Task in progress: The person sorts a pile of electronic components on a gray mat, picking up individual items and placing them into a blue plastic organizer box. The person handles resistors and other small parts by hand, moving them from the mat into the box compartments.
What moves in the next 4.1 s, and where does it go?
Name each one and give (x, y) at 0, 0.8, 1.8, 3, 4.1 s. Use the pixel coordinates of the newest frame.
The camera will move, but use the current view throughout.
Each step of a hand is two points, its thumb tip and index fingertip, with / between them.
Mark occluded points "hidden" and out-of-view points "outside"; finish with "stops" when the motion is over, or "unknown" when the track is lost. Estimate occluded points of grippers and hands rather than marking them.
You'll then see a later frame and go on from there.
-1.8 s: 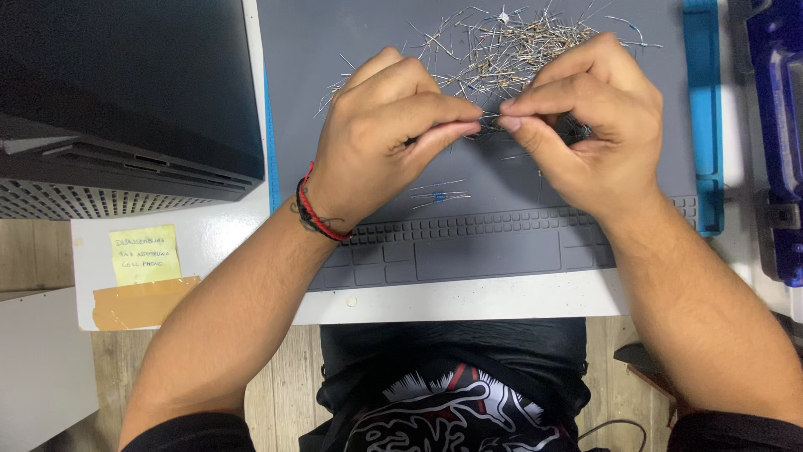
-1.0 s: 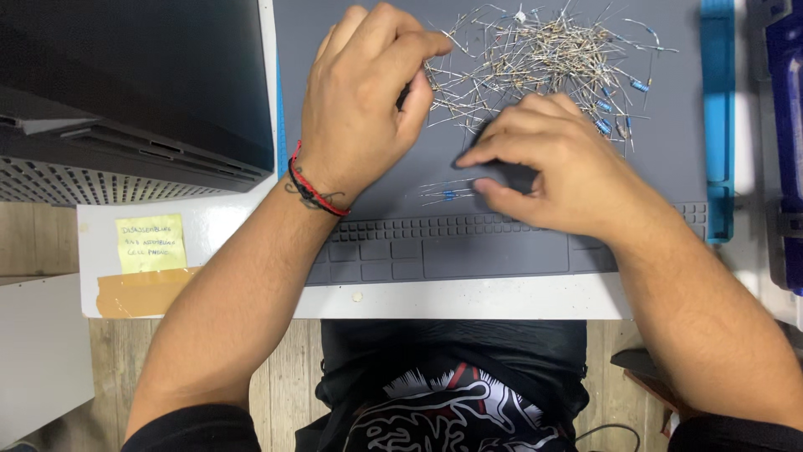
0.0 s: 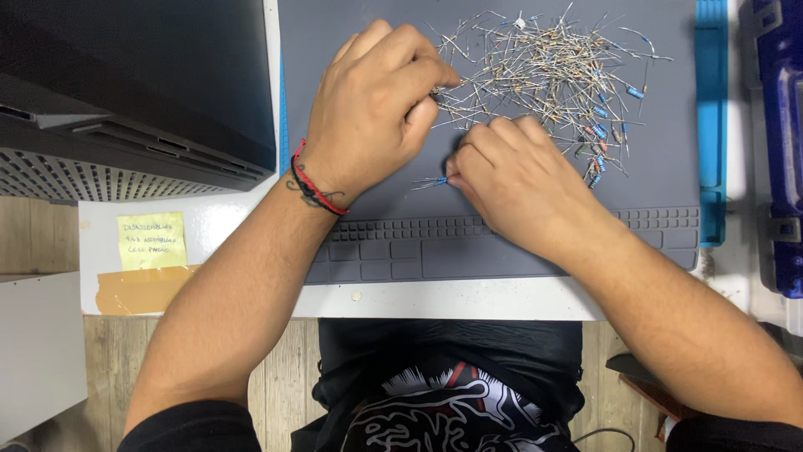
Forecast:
bunch of blue resistors: (442, 181) (483, 124) (492, 125) (493, 123) (484, 139)
left hand: (416, 92)/(452, 81) (480, 135)/(480, 119) (487, 135)/(455, 154) (477, 132)/(470, 124) (473, 142)/(471, 106)
right hand: (452, 171)/(461, 169) (499, 126)/(505, 125) (509, 111)/(507, 112) (504, 124)/(511, 122) (487, 135)/(496, 135)

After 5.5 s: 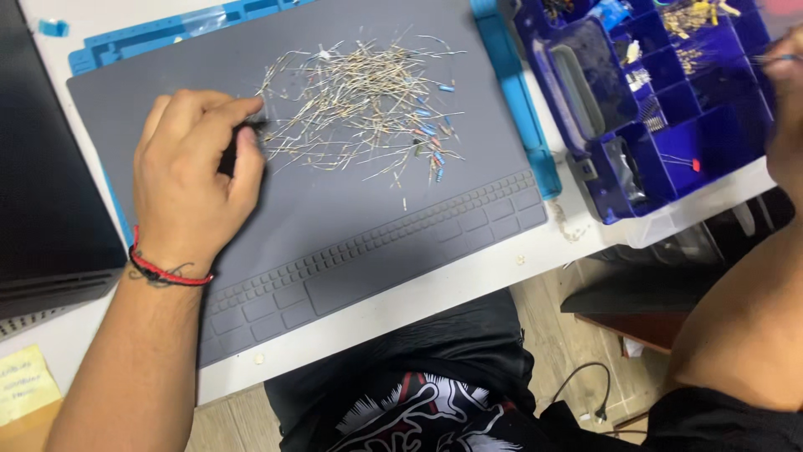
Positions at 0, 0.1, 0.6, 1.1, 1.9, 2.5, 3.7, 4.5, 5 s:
bunch of blue resistors: (768, 58) (750, 63) hidden hidden hidden hidden hidden hidden hidden
small thin resistor: hidden hidden hidden hidden hidden (310, 59) (312, 145) (309, 148) (316, 153)
left hand: (242, 129)/(258, 106) (245, 130)/(258, 107) (245, 131)/(255, 107) (241, 131)/(253, 107) (256, 140)/(267, 119) (276, 142)/(253, 95) (280, 150)/(280, 147) (270, 148)/(267, 145) (270, 151)/(271, 148)
right hand: (776, 57)/(767, 66) (763, 58)/(754, 60) (755, 69)/(731, 64) unknown

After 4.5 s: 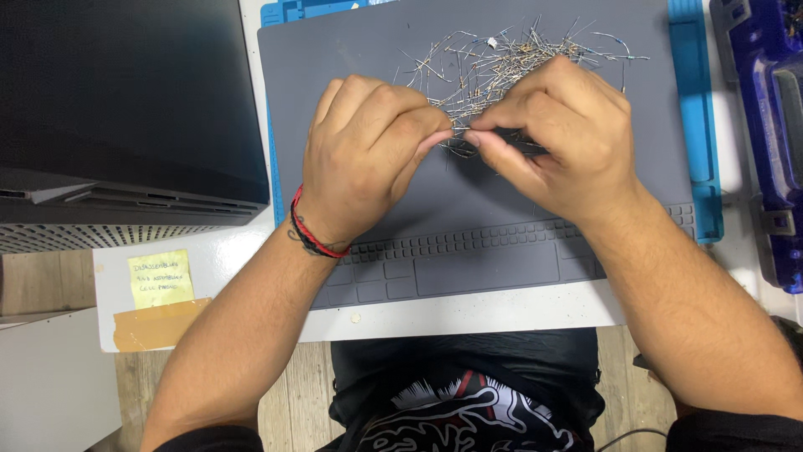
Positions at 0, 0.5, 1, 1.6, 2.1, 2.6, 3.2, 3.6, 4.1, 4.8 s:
small thin resistor: (459, 131) (462, 138) (424, 108) (416, 216) stops
small blue resistor: hidden hidden hidden hidden hidden (456, 96) (458, 127) (458, 127) (464, 139) (452, 129)
left hand: (447, 125)/(440, 121) (446, 128)/(440, 125) (410, 105)/(407, 101) (391, 82)/(394, 81) (410, 99)/(414, 89) (436, 119)/(428, 93) (456, 127)/(444, 123) (450, 118)/(447, 130) (453, 134)/(452, 139) (449, 127)/(444, 135)
right hand: (465, 122)/(484, 123) (465, 137)/(480, 130) (487, 95)/(506, 103) (471, 133)/(480, 129) (472, 101)/(482, 113) (473, 99)/(474, 92) (466, 119)/(472, 108) (462, 128)/(478, 118) (467, 138)/(482, 137) (510, 103)/(531, 103)

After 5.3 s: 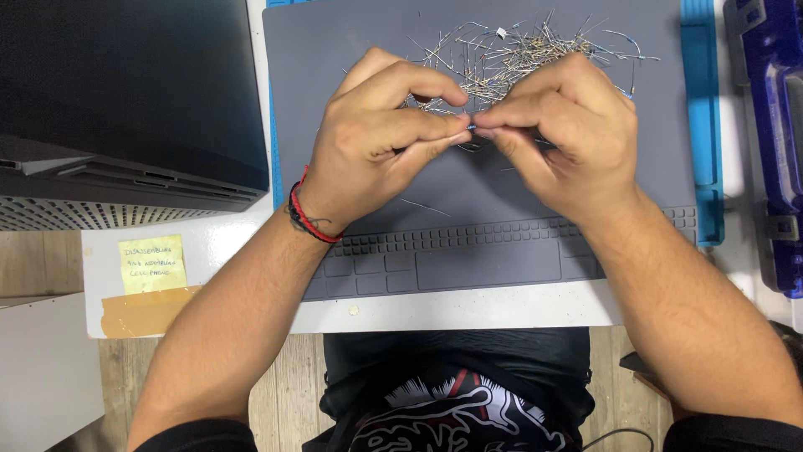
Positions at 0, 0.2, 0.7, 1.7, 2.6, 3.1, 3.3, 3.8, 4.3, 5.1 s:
small blue resistor: (472, 127) (473, 124) (472, 131) (431, 191) (429, 214) (416, 215) stops
small blue resistor: hidden hidden hidden hidden hidden hidden hidden (516, 5) (461, 70) (466, 119)
left hand: (469, 127)/(466, 131) (468, 123)/(462, 130) (371, 87)/(417, 56) (425, 168)/(425, 167) (416, 206)/(408, 213) (439, 162)/(395, 179) (444, 150)/(401, 169) (452, 145)/(403, 159) (461, 110)/(435, 56) (448, 108)/(447, 114)
right hand: (478, 116)/(484, 116) (481, 111)/(485, 116) (491, 125)/(492, 130) (655, 8)/(621, 47) (567, 58)/(541, 20) (515, 27)/(513, 20) (520, 23)/(519, 24) (530, 16)/(523, 2) (476, 52)/(482, 66) (469, 121)/(482, 106)

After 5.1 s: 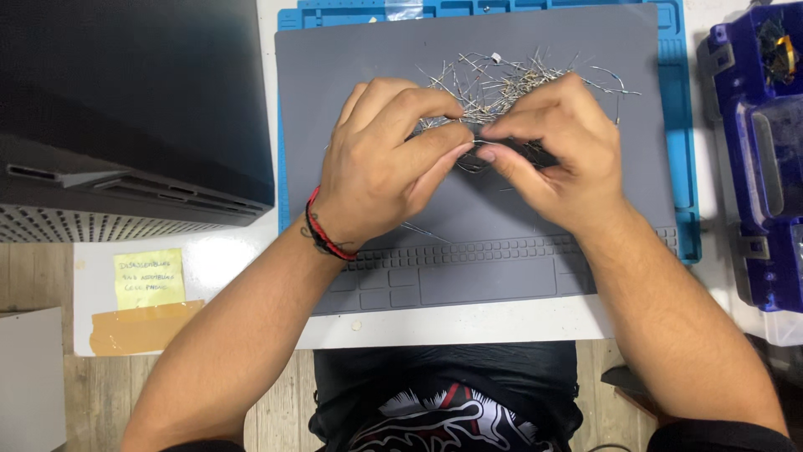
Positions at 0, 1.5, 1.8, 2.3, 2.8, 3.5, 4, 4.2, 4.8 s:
small blue resistor: (477, 142) (478, 143) (481, 147) (481, 160) (479, 157) (483, 150) (480, 146) (481, 148) (443, 188)
left hand: (461, 132)/(461, 137) (469, 141)/(465, 137) (472, 144)/(459, 138) (472, 157)/(465, 149) (470, 153)/(464, 147) (472, 147)/(461, 143) (474, 145)/(469, 126) (473, 143)/(470, 143) (435, 184)/(435, 189)
right hand: (478, 144)/(490, 130) (480, 140)/(490, 138) (481, 148)/(493, 145) (476, 156)/(491, 156) (475, 153)/(492, 155) (478, 143)/(498, 147) (471, 144)/(496, 146) (470, 150)/(494, 146) (510, 149)/(516, 105)

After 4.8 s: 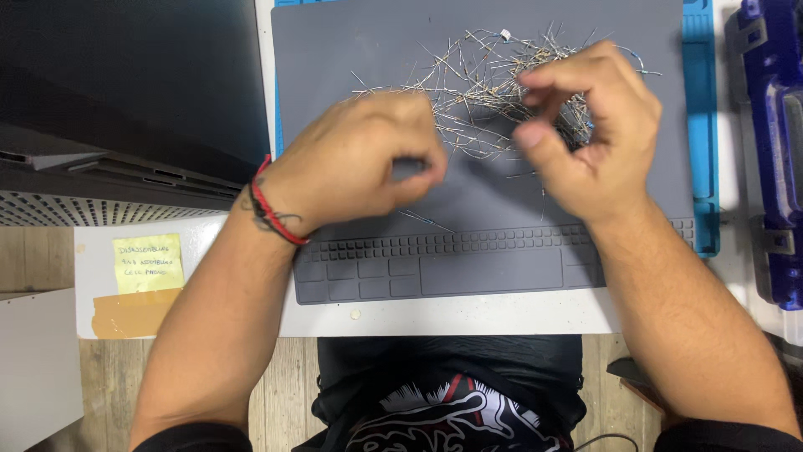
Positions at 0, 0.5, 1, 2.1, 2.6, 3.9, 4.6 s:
small blue resistor: (445, 176) (429, 223) hidden (434, 225) stops
small blue resistor: hidden hidden hidden hidden hidden (474, 77) (485, 116)
left hand: (438, 172)/(438, 177) (412, 218)/(408, 226) (420, 219)/(405, 218) (450, 147)/(402, 163) (446, 140)/(400, 158) (464, 111)/(452, 65) (469, 112)/(473, 111)
right hand: (517, 134)/(525, 87) (525, 96)/(522, 89) (597, 38)/(583, 28) (497, 29)/(502, 32) (508, 24)/(510, 29) (473, 81)/(485, 71) (486, 114)/(504, 114)

